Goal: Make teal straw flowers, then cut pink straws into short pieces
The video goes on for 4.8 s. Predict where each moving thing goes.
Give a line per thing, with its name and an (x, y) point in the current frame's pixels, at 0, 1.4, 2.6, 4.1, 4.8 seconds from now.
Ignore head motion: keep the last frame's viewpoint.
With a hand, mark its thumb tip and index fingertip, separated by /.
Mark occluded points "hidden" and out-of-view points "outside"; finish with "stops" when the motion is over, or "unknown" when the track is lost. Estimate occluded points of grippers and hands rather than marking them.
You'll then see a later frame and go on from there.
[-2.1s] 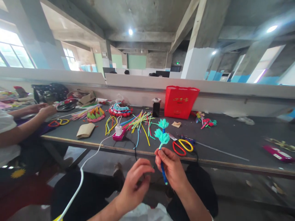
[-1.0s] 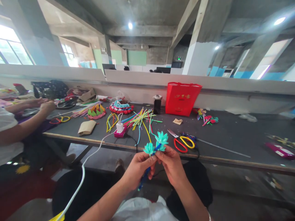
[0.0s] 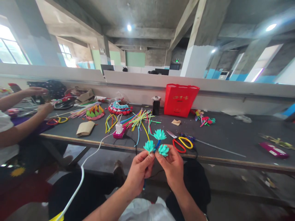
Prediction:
teal straw flowers on blue stem: (156, 148) (152, 149) (157, 156) stops
left hand: (155, 154)/(150, 163) (151, 154)/(148, 162) (151, 161)/(153, 165) (150, 163)/(154, 156) (150, 162)/(155, 161)
right hand: (157, 153)/(161, 151) (172, 151)/(170, 148) (167, 156)/(166, 154) (175, 161)/(173, 161) (189, 157)/(183, 159)

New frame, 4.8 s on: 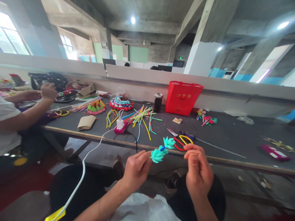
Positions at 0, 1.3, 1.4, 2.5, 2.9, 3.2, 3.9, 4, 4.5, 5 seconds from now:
teal straw flowers on blue stem: (159, 154) (159, 156) (159, 155) (161, 125) (158, 118) (156, 119) (155, 118) (155, 119) (154, 120) (158, 122)
left hand: (151, 158)/(155, 158) (160, 163)/(161, 157) (161, 160)/(161, 152) (162, 124)/(159, 118) (159, 119)/(157, 118) (156, 120)/(155, 119) (157, 116)/(157, 118) (157, 116)/(157, 117) (156, 115)/(155, 116) (159, 119)/(158, 120)
right hand: (191, 155)/(184, 156) (162, 153)/(165, 145) (162, 152)/(167, 136) (163, 121)/(165, 121) (161, 117)/(164, 111) (161, 118)/(162, 113) (160, 119)/(161, 113) (158, 121)/(159, 114) (160, 119)/(160, 118) (163, 120)/(163, 118)

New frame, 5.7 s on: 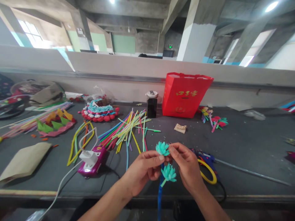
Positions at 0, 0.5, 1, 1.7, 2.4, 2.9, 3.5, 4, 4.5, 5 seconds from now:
teal straw flowers on blue stem: (165, 165) (165, 164) (163, 164) (164, 167) (161, 167) (163, 168) (162, 163) (165, 164) (165, 168) (163, 171)
left hand: (166, 158)/(167, 162) (168, 160)/(167, 164) (168, 162)/(164, 164) (168, 159)/(165, 166) (165, 158)/(163, 164) (169, 161)/(166, 165) (161, 155)/(163, 161) (167, 160)/(168, 160) (167, 165)/(168, 166) (168, 167)/(166, 171)
right hand: (170, 148)/(167, 151) (172, 148)/(170, 146) (172, 152)/(170, 153) (172, 150)/(172, 156) (169, 154)/(168, 155) (170, 153)/(172, 159) (172, 154)/(171, 152) (173, 159)/(170, 155) (174, 159)/(173, 162) (173, 160)/(175, 167)

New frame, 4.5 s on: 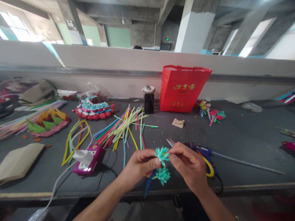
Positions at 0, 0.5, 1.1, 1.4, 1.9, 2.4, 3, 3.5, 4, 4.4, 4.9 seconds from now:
teal straw flowers on blue stem: (161, 165) (159, 169) (154, 166) (157, 169) (158, 171) (153, 166) (157, 171) (154, 167) (155, 173) (153, 171) (155, 169)
left hand: (163, 162)/(164, 163) (163, 164)/(162, 168) (156, 158)/(160, 162) (161, 162)/(162, 169) (163, 164)/(161, 175) (156, 157)/(159, 161) (160, 163)/(163, 174) (157, 157)/(160, 163) (159, 164)/(160, 174) (158, 162)/(160, 170) (158, 160)/(158, 168)
right hand: (170, 156)/(169, 159) (169, 156)/(171, 163) (168, 156)/(167, 157) (169, 157)/(168, 161) (168, 158)/(171, 167) (168, 155)/(166, 156) (168, 156)/(171, 165) (167, 152)/(165, 151) (166, 159)/(169, 167) (166, 159)/(165, 159) (169, 151)/(167, 151)

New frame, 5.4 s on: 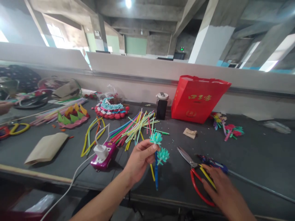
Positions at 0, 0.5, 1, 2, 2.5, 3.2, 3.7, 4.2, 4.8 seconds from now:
teal straw flowers on blue stem: (158, 153) (162, 155) (168, 159) (169, 160) (166, 160) (166, 158) (166, 159) (166, 158) (165, 157)
scissors with red and yellow handles: (198, 171) (202, 170) (188, 171) (191, 172) (182, 169) (193, 170) (182, 171) (187, 171) (186, 171)
left hand: (159, 146)/(158, 148) (165, 150)/(158, 150) (172, 160)/(163, 159) (172, 159)/(164, 159) (171, 158)/(163, 158) (169, 155)/(163, 155) stops
right hand: (203, 179)/(201, 168) (195, 178)/(199, 162) (176, 185)/(185, 154) (180, 174)/(186, 160) (173, 175)/(182, 159) (182, 168)/(189, 157) (174, 173)/(180, 159) (177, 173)/(184, 159) (175, 174)/(182, 161)

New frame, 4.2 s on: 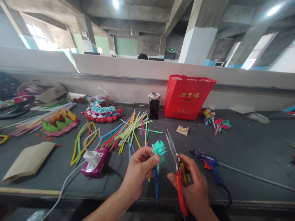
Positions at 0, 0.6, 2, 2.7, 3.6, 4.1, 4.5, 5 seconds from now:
teal straw flowers on blue stem: (158, 158) (157, 157) (158, 160) (157, 162) (161, 159) (163, 161) (164, 162) (163, 165)
scissors with red and yellow handles: (179, 169) (177, 169) (178, 170) (180, 164) (183, 164) stops
left hand: (161, 156)/(156, 155) (160, 156)/(155, 156) (161, 156)/(156, 157) (161, 156)/(158, 148) (164, 158)/(163, 146) (166, 158)/(167, 150) (164, 159)/(167, 149) (163, 156)/(166, 153)
right hand: (170, 172)/(176, 157) (168, 173)/(174, 159) (169, 171)/(175, 159) (179, 166)/(178, 155) (162, 157)/(161, 154) (165, 161)/(164, 159) (164, 161)/(164, 158) (162, 163)/(162, 162)

